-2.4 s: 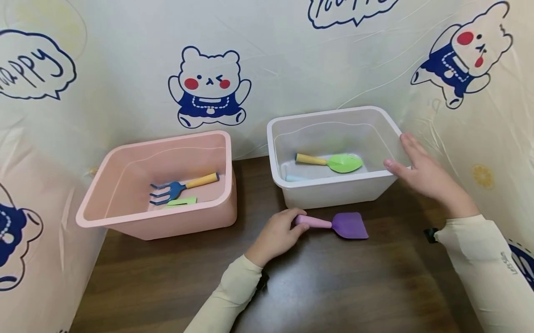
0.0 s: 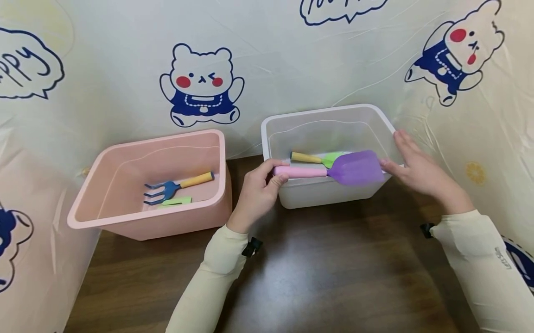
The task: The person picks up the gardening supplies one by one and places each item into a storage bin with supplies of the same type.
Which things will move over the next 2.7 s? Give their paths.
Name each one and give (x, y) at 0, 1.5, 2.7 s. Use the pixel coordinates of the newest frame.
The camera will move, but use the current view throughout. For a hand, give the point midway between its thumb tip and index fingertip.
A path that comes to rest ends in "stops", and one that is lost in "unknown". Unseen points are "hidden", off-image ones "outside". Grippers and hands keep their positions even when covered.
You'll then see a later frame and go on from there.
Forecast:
purple toy shovel with pink handle: (330, 172) (318, 131) (322, 127)
left hand: (281, 170) (275, 131) (281, 124)

